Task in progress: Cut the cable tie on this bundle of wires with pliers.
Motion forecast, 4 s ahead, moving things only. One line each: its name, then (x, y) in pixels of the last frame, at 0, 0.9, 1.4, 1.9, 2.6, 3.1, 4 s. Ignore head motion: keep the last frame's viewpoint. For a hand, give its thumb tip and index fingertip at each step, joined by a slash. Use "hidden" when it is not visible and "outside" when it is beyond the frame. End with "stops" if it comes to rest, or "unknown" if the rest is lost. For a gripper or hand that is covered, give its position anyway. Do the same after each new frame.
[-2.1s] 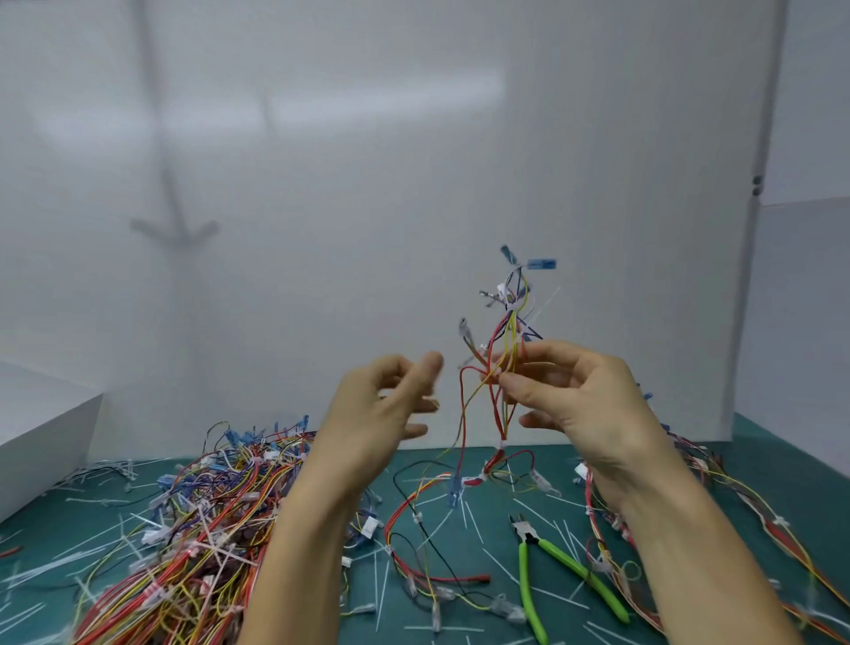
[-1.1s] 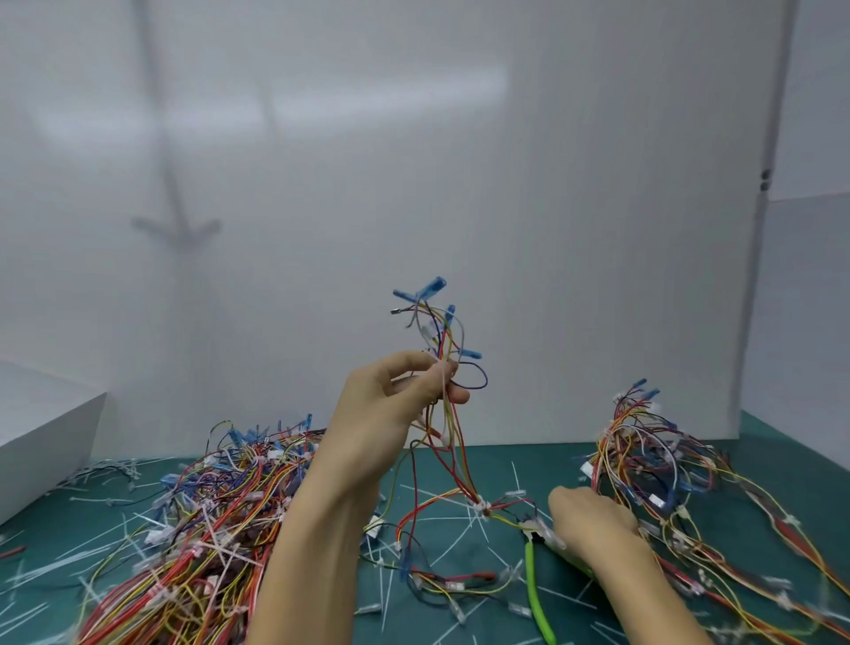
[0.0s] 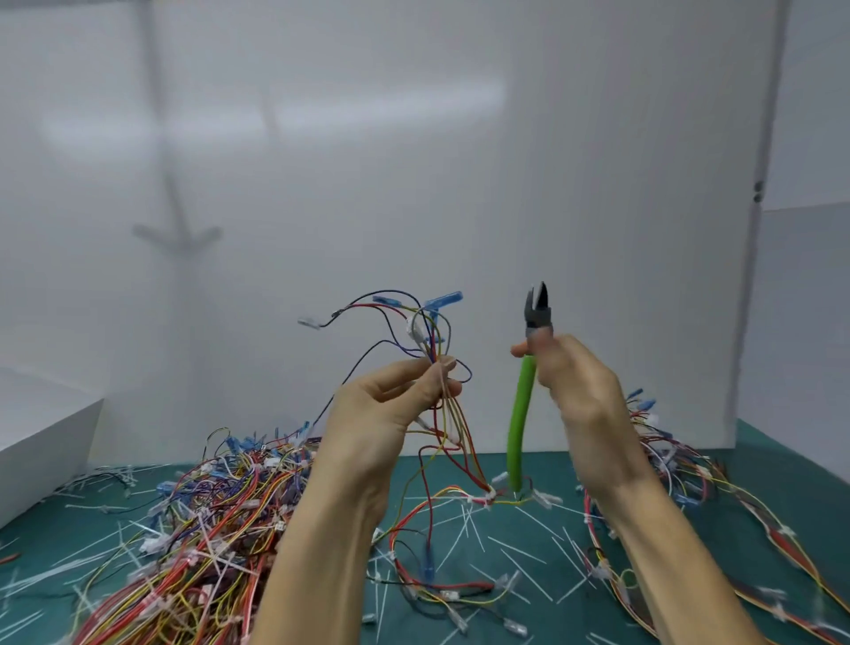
multicolored wire bundle with connectors: (458, 446) (455, 445) (454, 444) (453, 444) (454, 442) (493, 419) (469, 448)
green-handled cutting pliers: (537, 372) (504, 405) (508, 406) (509, 410) (524, 394) (546, 377) (526, 405)
left hand: (448, 368)/(457, 364) (426, 352)/(439, 357) (426, 354)/(438, 353) (431, 358)/(440, 354) (426, 350)/(437, 347) (408, 331)/(433, 360) (453, 388)/(454, 364)
right hand: (547, 331)/(510, 352) (471, 392)/(470, 408) (476, 395)/(480, 416) (474, 396)/(482, 427) (482, 360)/(462, 388) (498, 360)/(497, 376) (486, 386)/(506, 417)

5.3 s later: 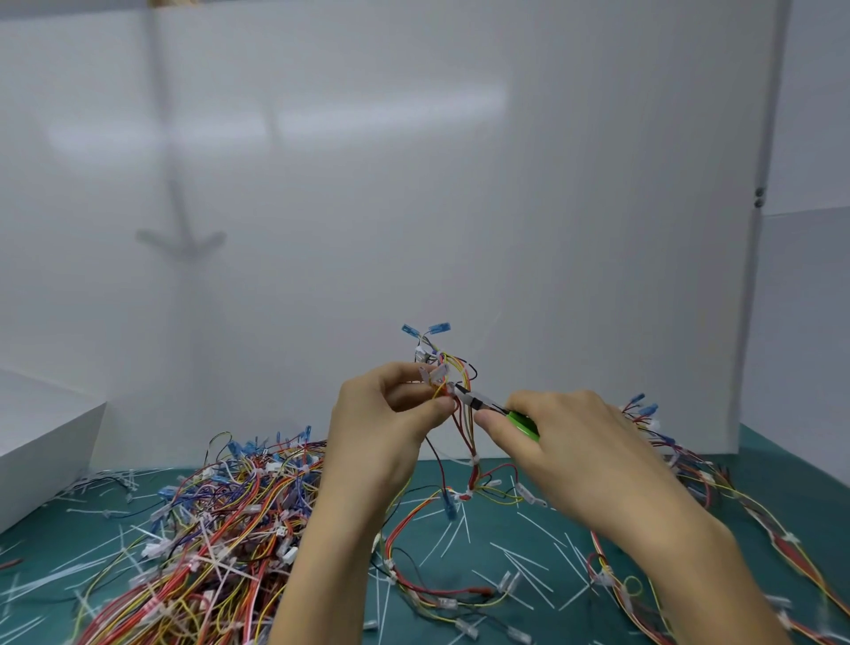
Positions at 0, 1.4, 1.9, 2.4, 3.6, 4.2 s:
multicolored wire bundle with connectors: (467, 455) (463, 452) (452, 446) (473, 432) (429, 464) (437, 444)
green-handled cutting pliers: (523, 424) (535, 391) (513, 402) (550, 383) (507, 460) (507, 461)
left hand: (452, 400)/(445, 372) (430, 372)/(425, 360) (425, 356)/(435, 347) (463, 370)/(469, 406) (451, 393)/(441, 363) (451, 387)/(433, 365)
right hand: (476, 403)/(516, 432) (487, 362)/(496, 411) (447, 423)/(463, 408) (480, 384)/(505, 377) (471, 386)/(440, 466) (474, 381)/(437, 456)

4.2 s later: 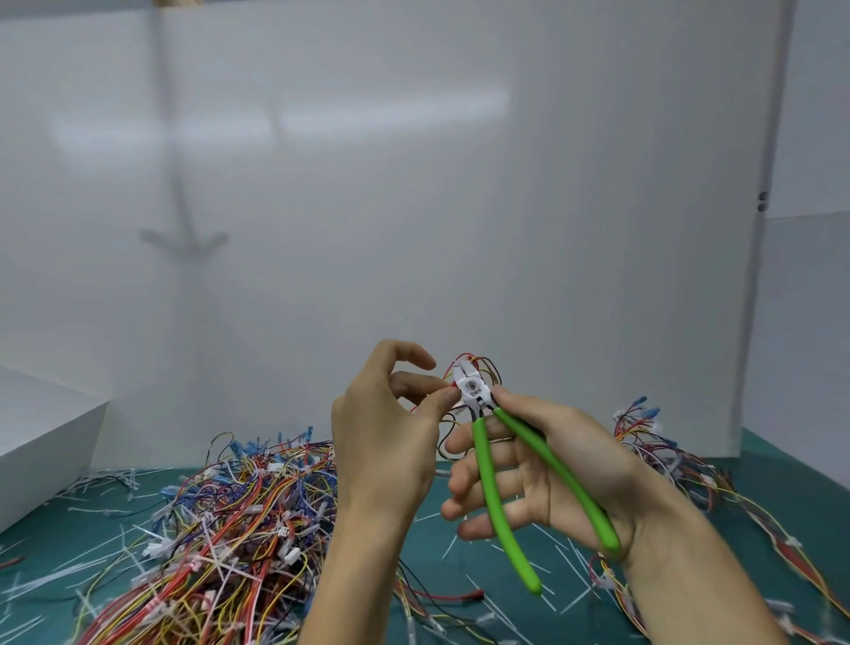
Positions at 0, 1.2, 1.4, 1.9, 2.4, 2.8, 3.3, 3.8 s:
multicolored wire bundle with connectors: (441, 446) (446, 431) (424, 453) (450, 465) (459, 458) (482, 452) (486, 459) (466, 469)
green-handled cutting pliers: (511, 463) (519, 460) (521, 438) (527, 423) (531, 419) (534, 406) (539, 402) (512, 466)
left hand: (455, 388)/(437, 366) (453, 389)/(431, 383) (440, 382)/(409, 373) (422, 361)/(440, 387) (438, 394)/(443, 375) (445, 384)/(453, 371) (460, 394)/(463, 408) (442, 399)/(452, 403)
right hand: (478, 383)/(441, 458) (482, 379)/(462, 453) (499, 367)/(442, 437) (486, 383)/(480, 404) (467, 409)/(485, 408) (475, 413)/(496, 396) (482, 400)/(506, 394) (473, 411)/(490, 474)

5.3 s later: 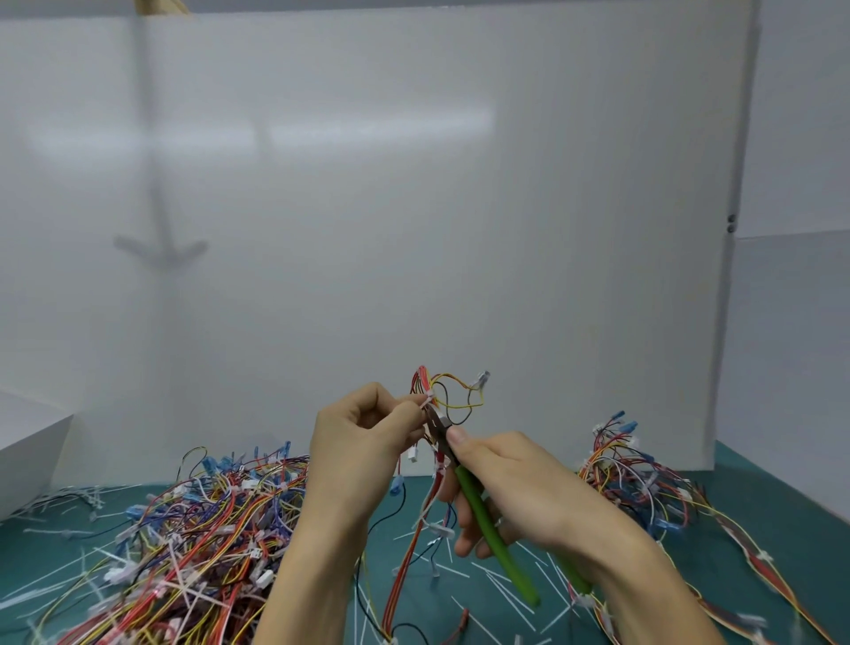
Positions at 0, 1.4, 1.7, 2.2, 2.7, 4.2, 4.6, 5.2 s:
green-handled cutting pliers: (489, 492) (491, 488) (495, 492) (514, 444) (501, 455) (493, 458) (494, 457) (506, 455)
left hand: (419, 410)/(408, 434) (422, 422)/(415, 438) (422, 418)/(416, 437) (382, 369)/(415, 409) (411, 442)/(435, 416) (437, 414)/(437, 413) (434, 413)/(436, 408) (402, 420)/(425, 399)
right hand: (448, 422)/(443, 499) (442, 422)/(475, 493) (452, 421)/(469, 500) (469, 444)/(463, 436) (448, 452)/(460, 456) (450, 422)/(488, 475) (448, 419)/(486, 482) (464, 392)/(450, 446)

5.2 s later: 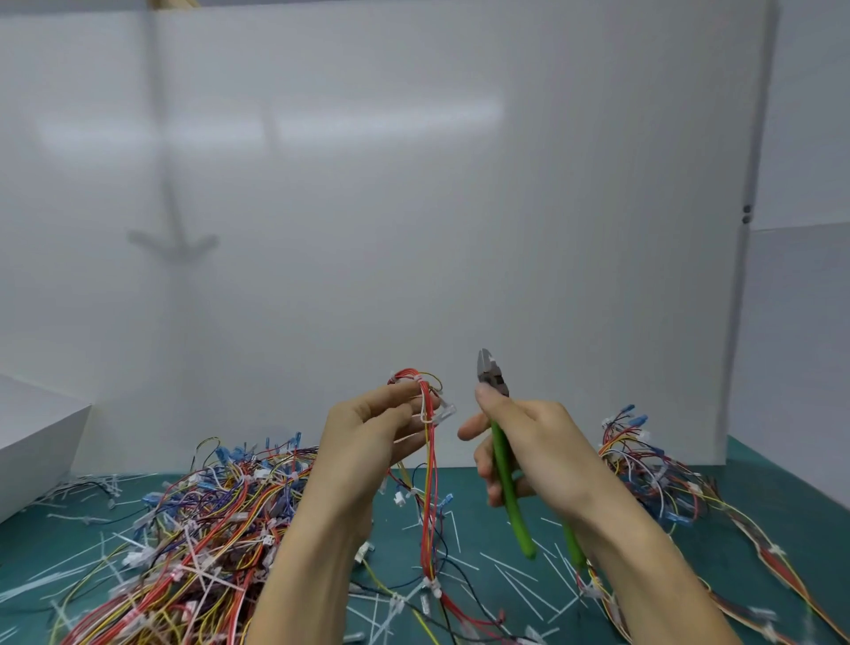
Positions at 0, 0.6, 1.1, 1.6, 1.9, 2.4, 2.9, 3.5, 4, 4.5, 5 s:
multicolored wire bundle with connectors: (430, 485) (478, 463) (506, 449) (466, 444) (471, 464) (476, 504) (477, 505) (475, 504) (488, 489) (506, 475) (510, 495)
green-handled cutting pliers: (515, 446) (516, 440) (552, 417) (543, 438) (497, 447) (500, 445) (504, 445) (510, 437) (526, 435) (552, 411) (556, 429)
left hand: (411, 411)/(434, 390) (432, 417)/(432, 357) (442, 473)/(493, 463) (447, 420)/(435, 415) (421, 406)/(419, 389) (439, 413)/(411, 393) (439, 415)/(413, 396) (435, 411)/(413, 390) (440, 415)/(459, 450) (509, 582)/(493, 597) (434, 442)/(442, 452)
right hand: (473, 383)/(459, 437) (457, 427)/(478, 430) (519, 382)/(515, 406) (499, 399)/(499, 422) (461, 400)/(478, 470) (453, 421)/(489, 453) (455, 418)/(503, 460) (464, 403)/(495, 460) (476, 388)/(477, 428) (513, 388)/(503, 404) (513, 416)/(510, 437)

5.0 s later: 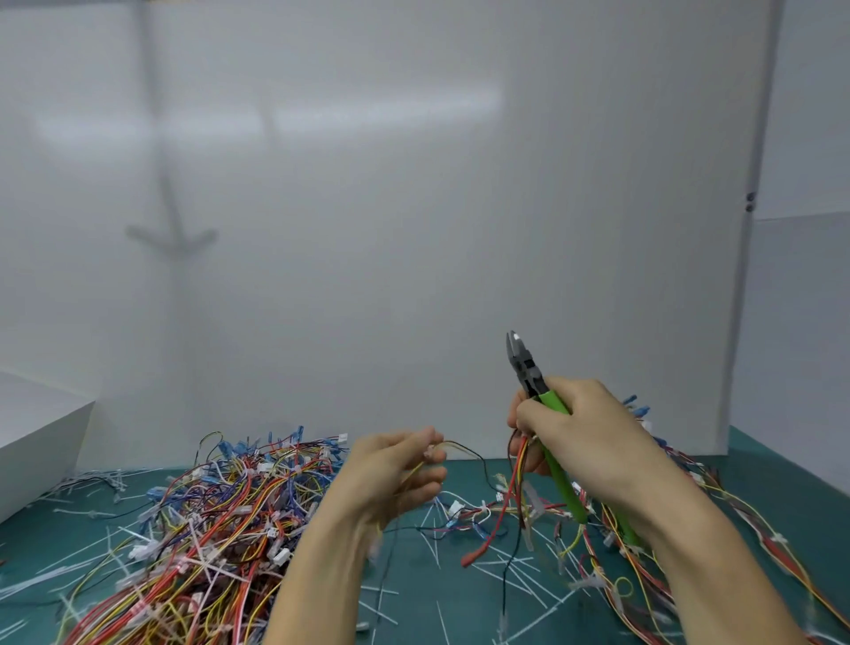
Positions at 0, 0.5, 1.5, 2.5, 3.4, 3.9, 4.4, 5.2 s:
multicolored wire bundle with connectors: (513, 485) (492, 494) (472, 498) (488, 491) (490, 492) (489, 492) (495, 489) (445, 489)
green-handled cutting pliers: (558, 419) (529, 435) (495, 450) (510, 441) (508, 442) (507, 439) (529, 426) (490, 458)
left hand: (436, 434)/(444, 444) (433, 448)/(421, 442) (437, 389)/(440, 394) (456, 397)/(440, 386) (451, 394)/(438, 387) (446, 395)/(430, 384) (431, 417)/(435, 399) (458, 462)/(473, 426)
right hand: (515, 407)/(512, 427) (495, 442)/(498, 462) (464, 456)/(477, 470) (481, 437)/(508, 456) (475, 434)/(511, 462) (480, 437)/(516, 461) (495, 420)/(516, 446) (430, 456)/(450, 475)

